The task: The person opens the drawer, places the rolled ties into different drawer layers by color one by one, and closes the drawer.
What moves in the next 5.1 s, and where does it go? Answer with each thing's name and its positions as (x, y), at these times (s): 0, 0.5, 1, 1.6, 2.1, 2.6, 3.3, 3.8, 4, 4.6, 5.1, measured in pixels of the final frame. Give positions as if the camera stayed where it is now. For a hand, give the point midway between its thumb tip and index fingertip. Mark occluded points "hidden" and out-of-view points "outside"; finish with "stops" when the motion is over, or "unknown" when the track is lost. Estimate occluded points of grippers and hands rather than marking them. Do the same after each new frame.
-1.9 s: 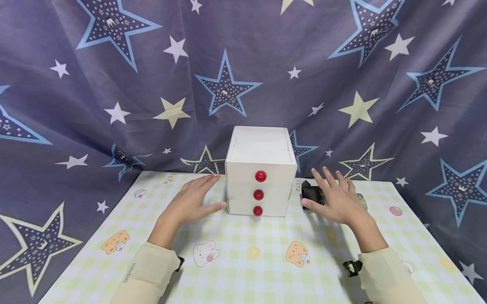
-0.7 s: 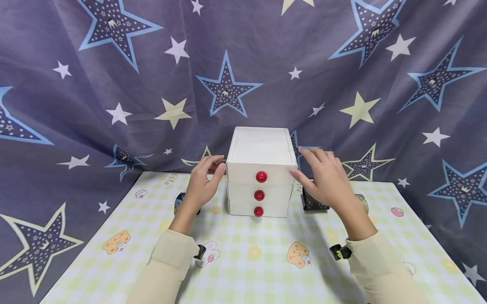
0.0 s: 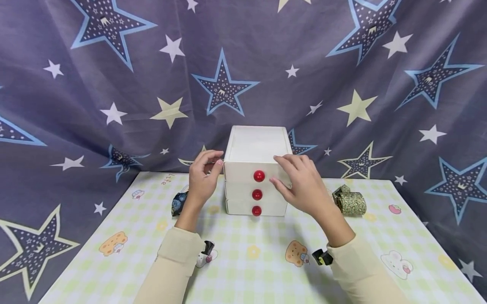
right hand: (266, 169) (256, 176) (250, 179) (248, 180) (249, 177) (249, 179) stops

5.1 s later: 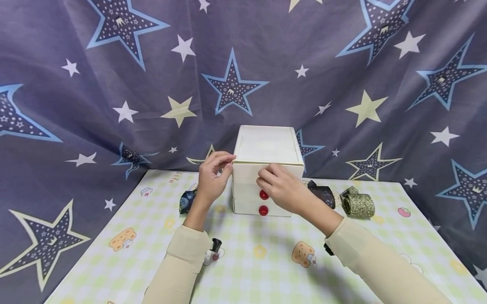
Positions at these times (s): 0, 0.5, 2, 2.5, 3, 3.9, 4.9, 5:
white drawer with red knob: (267, 174) (267, 175) (267, 179) (267, 180) (267, 182) (268, 185) (268, 188) (268, 189)
right hand: (255, 180) (255, 182) (255, 190) (256, 193) (254, 198) (254, 202) (253, 209) (254, 208)

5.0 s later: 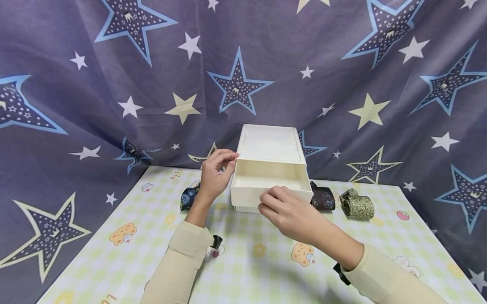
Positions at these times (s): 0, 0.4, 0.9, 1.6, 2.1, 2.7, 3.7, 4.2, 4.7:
right hand: (257, 206) (257, 208) (257, 212) (256, 218) (256, 221) (275, 201) (331, 177) (340, 184) (344, 198)

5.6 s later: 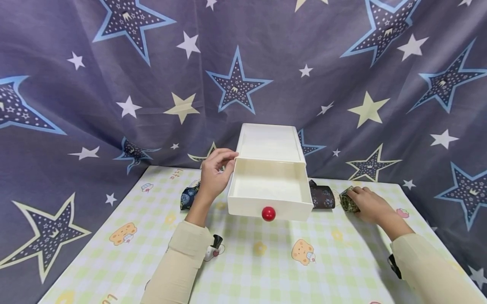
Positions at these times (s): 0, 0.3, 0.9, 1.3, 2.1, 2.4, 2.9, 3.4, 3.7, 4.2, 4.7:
rolled green patterned tie: (351, 201) (350, 202) (356, 202) (361, 194) (364, 169) (361, 160) (353, 143) (337, 135) (318, 138) (291, 151) (274, 172)
right hand: (342, 203) (342, 202) (345, 203) (350, 194) (353, 170) (350, 161) (342, 145) (325, 134) (307, 137) (283, 151) (270, 173)

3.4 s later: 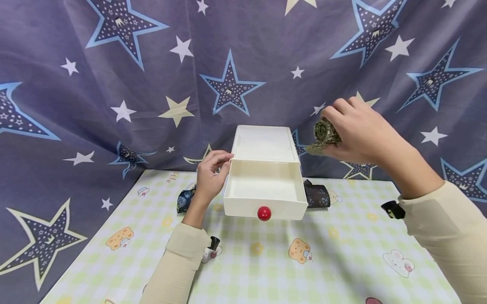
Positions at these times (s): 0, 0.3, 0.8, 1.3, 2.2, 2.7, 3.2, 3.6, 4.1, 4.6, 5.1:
rolled green patterned tie: (326, 134) (307, 138) (282, 151) (266, 172) (264, 181) (264, 182) (265, 182) (266, 183) (266, 183) (266, 179) (266, 179)
right hand: (316, 134) (299, 137) (276, 152) (264, 173) (255, 184) (254, 185) (254, 186) (254, 185) (255, 183) (251, 187) (246, 198)

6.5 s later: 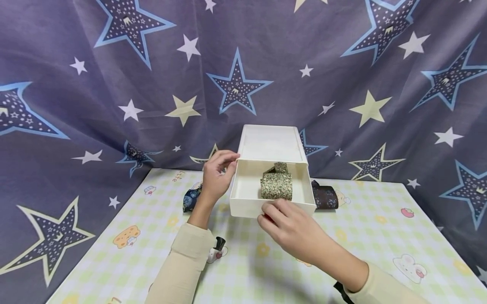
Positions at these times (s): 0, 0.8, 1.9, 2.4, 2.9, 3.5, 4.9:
white drawer with red knob: (272, 194) (272, 193) (273, 190) (273, 188) (273, 186) (273, 183) (271, 179)
right hand: (258, 218) (258, 215) (259, 208) (260, 204) (260, 201) (261, 197) (260, 191)

